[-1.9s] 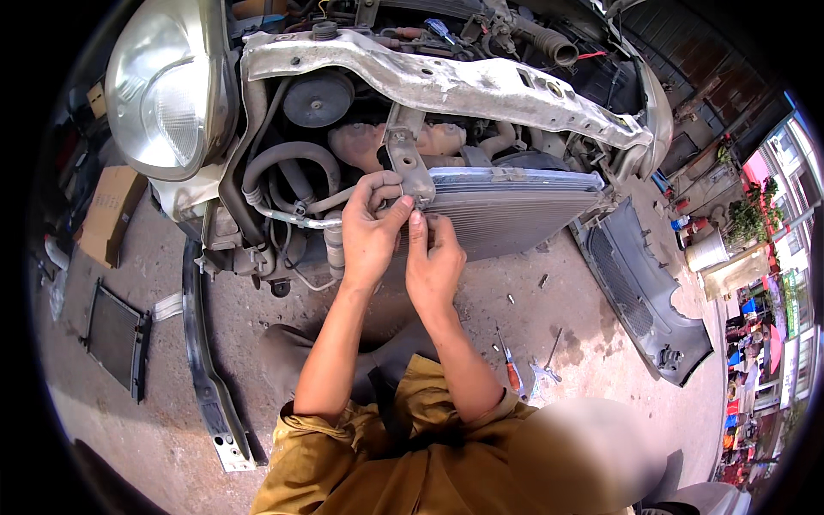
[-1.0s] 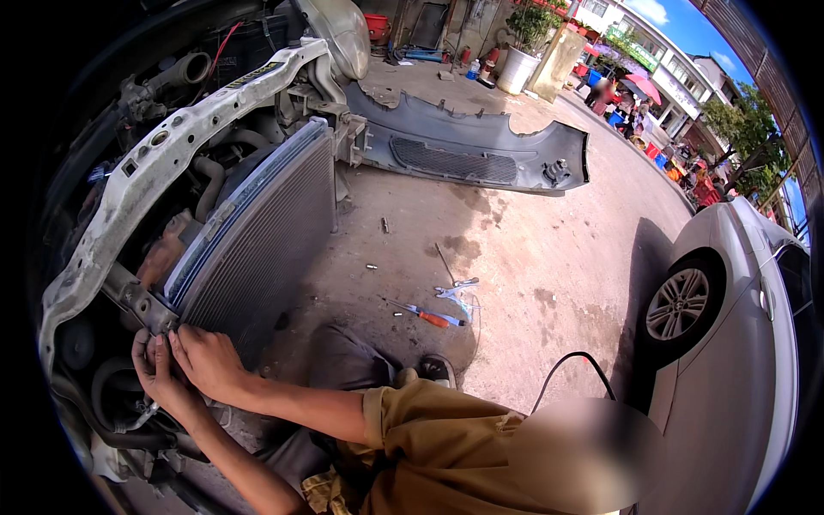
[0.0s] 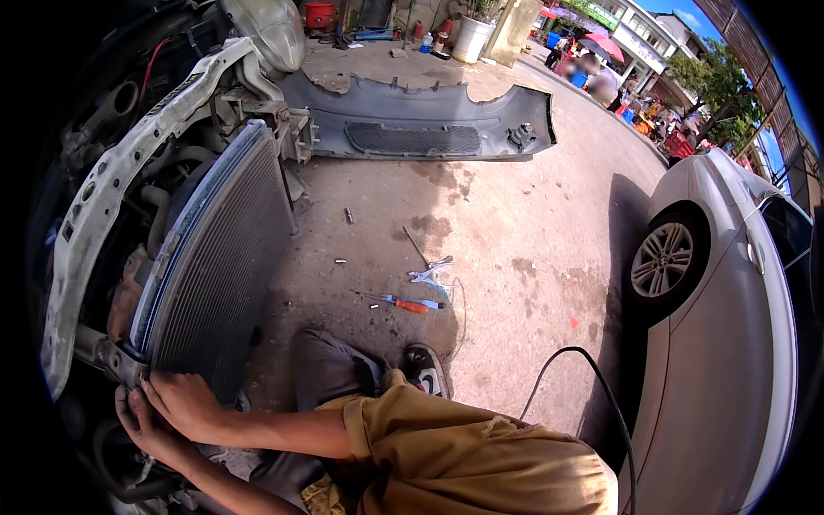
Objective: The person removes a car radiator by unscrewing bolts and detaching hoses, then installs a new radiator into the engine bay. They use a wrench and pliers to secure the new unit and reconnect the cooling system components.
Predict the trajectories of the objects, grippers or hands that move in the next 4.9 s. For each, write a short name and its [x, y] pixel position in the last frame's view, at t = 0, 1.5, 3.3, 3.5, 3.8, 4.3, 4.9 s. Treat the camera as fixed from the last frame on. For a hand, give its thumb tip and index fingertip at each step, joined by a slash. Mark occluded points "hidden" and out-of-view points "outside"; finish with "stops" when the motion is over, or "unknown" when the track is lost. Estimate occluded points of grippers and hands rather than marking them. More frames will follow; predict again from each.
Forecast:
ratchet wrench with long socket extension: [424, 257] [424, 257] [424, 257] [389, 258] [343, 277] [173, 381] [162, 384]
left hand: [128, 394]/[121, 382] [127, 400]/[119, 389] [135, 403]/[122, 406] [142, 404]/[123, 405] [119, 379]/[96, 379] [110, 348]/[101, 333] [112, 346]/[105, 331]
right hand: [149, 386]/[163, 391] [143, 387]/[161, 398] [414, 270]/[416, 267] [401, 275]/[401, 273] [364, 318]/[357, 304] [202, 391]/[213, 387] [179, 395]/[182, 397]

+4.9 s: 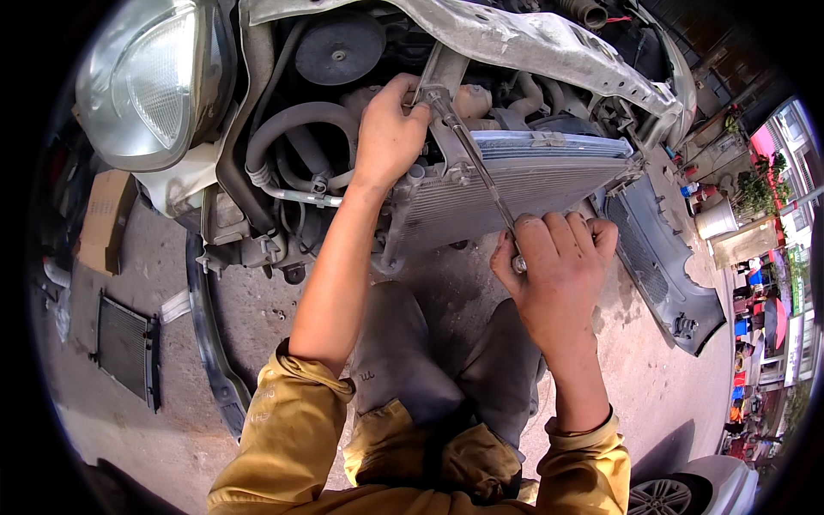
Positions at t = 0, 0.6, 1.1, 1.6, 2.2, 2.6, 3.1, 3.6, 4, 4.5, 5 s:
ratchet wrench with long socket extension: [497, 203] [477, 210] [484, 204] [557, 219] [536, 161] [539, 166] [525, 168] [514, 169] [515, 183] [477, 187] [508, 187]
left hand: [426, 106]/[429, 90] [419, 108]/[422, 96] [423, 104]/[422, 89] [471, 170]/[450, 133] [517, 169]/[541, 183] [519, 168]/[539, 175] [418, 165]/[410, 144] [426, 147]/[418, 127] [424, 146]/[421, 111] [408, 145]/[442, 105] [410, 159]/[448, 117]
right hand: [512, 232]/[527, 240] [482, 224]/[474, 243] [515, 209]/[497, 219] [543, 190]/[517, 191] [527, 201]/[536, 196] [520, 208]/[532, 196] [518, 205]/[524, 186] [516, 203]/[523, 185] [514, 210]/[521, 193] [476, 235]/[480, 214] [476, 245]/[481, 220]

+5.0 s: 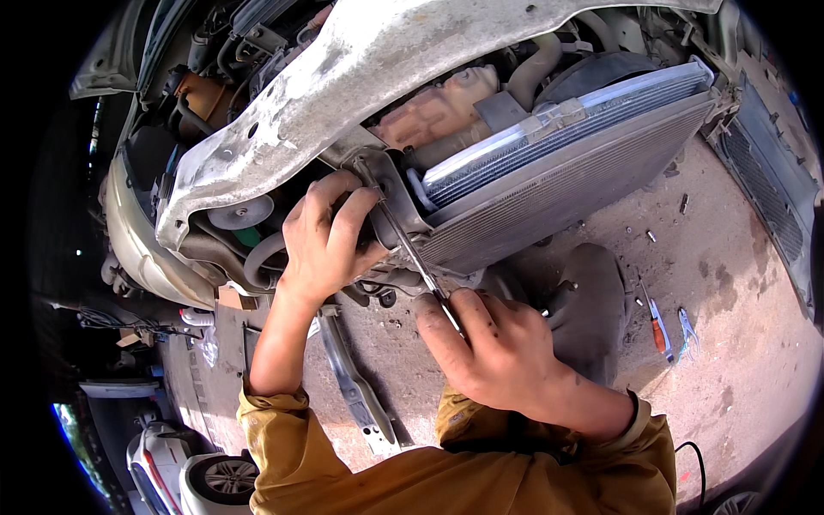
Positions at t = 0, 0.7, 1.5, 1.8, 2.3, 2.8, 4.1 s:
ratchet wrench with long socket extension: [427, 278] [408, 295] [431, 270] [435, 276] [422, 285] [437, 282] [434, 291]
left hand: [385, 224]/[374, 187] [366, 222]/[375, 198] [376, 215]/[346, 169] [397, 208]/[323, 150] [403, 202]/[347, 135] [405, 195]/[352, 132] [413, 291]/[440, 291]
right hand: [440, 326]/[434, 303] [421, 347]/[428, 327] [446, 300]/[433, 291] [441, 306]/[429, 289] [427, 293]/[421, 275] [431, 282]/[436, 272] [437, 288]/[435, 276]

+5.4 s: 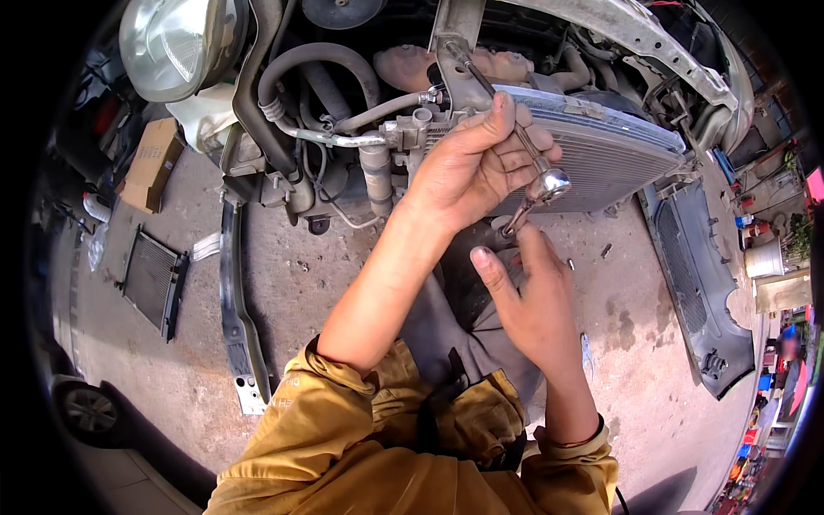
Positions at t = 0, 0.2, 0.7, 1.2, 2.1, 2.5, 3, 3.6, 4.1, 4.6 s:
ratchet wrench with long socket extension: [533, 157] [533, 162] [545, 152] [500, 149] [491, 124] [458, 143] [491, 123] [471, 131] [462, 143] [454, 144]
left hand: [484, 96]/[520, 113] [495, 95]/[528, 124] [507, 83]/[534, 106] [471, 66]/[494, 86] [454, 108]/[471, 96] [444, 85]/[463, 87] [477, 82]/[488, 97] [459, 75]/[475, 80] [386, 35]/[377, 34] [402, 26]/[395, 20]
right hand: [481, 254]/[511, 229] [459, 265]/[466, 233] [502, 252]/[541, 214] [510, 221]/[552, 183] [480, 192]/[526, 109] [461, 248]/[473, 261] [458, 192]/[499, 134] [423, 225]/[445, 224] [475, 178]/[493, 151] [417, 160]/[455, 168]

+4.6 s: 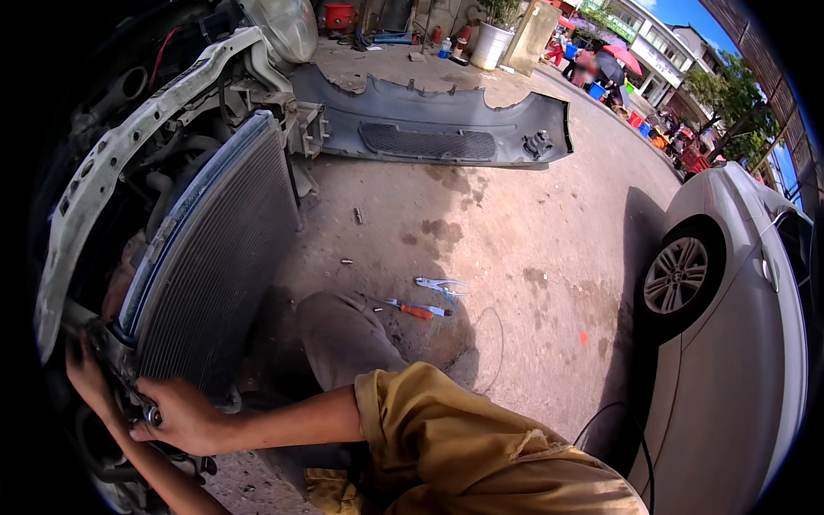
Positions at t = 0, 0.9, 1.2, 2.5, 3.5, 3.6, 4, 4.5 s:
ratchet wrench with long socket extension: [135, 397] [135, 394] [139, 388] [156, 395] [146, 385] [148, 388] [150, 396] [153, 386]
left hand: [81, 328]/[78, 321] [80, 329]/[78, 327] [83, 335]/[79, 333] [115, 403]/[112, 381] [122, 418]/[139, 390] [122, 413]/[133, 376] [117, 412]/[135, 380] [135, 369]/[150, 360]
right hand: [137, 429]/[151, 402] [142, 415]/[155, 406] [161, 422]/[167, 405] [187, 385]/[187, 372] [166, 342]/[169, 336] [165, 337]/[170, 335] [166, 345]/[174, 343] [175, 337]/[177, 334]

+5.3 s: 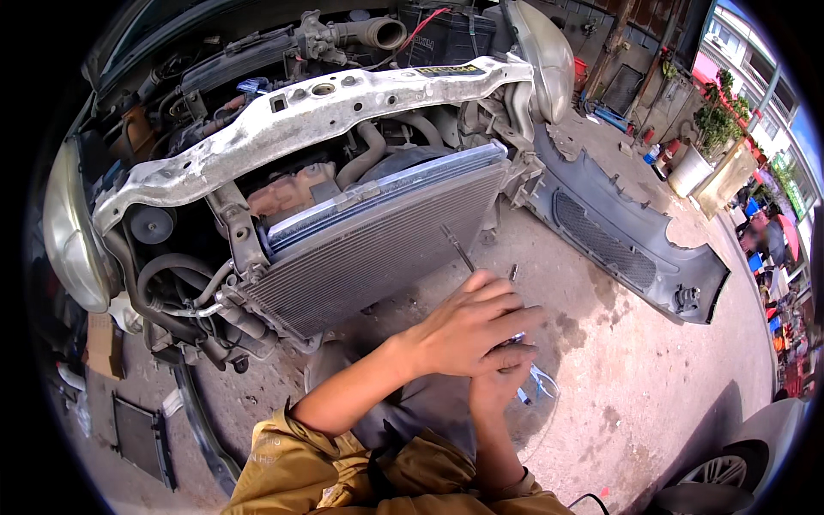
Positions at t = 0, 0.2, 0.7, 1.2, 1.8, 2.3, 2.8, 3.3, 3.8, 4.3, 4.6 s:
ratchet wrench with long socket extension: [491, 296] [529, 312] [362, 357] [326, 365] [337, 378] [343, 373] [343, 376] [329, 377] [341, 376] [315, 372] [317, 376]
left hand: [521, 344]/[529, 314] [500, 305]/[502, 275] [321, 316]/[356, 317] [286, 330]/[316, 338] [304, 351]/[323, 352] [286, 328]/[311, 346] [285, 320]/[312, 343] [274, 307]/[302, 328] [267, 300]/[297, 319] [265, 296]/[297, 316] [263, 294]/[291, 313]
right hand: [478, 332]/[500, 310] [533, 339]/[538, 323] [375, 397]/[382, 372] [350, 393]/[346, 374] [315, 467]/[329, 437] [370, 431]/[365, 413] [363, 444]/[357, 428] [331, 441]/[337, 425] [353, 438]/[358, 414] [346, 412]/[328, 386] [324, 397]/[326, 397]

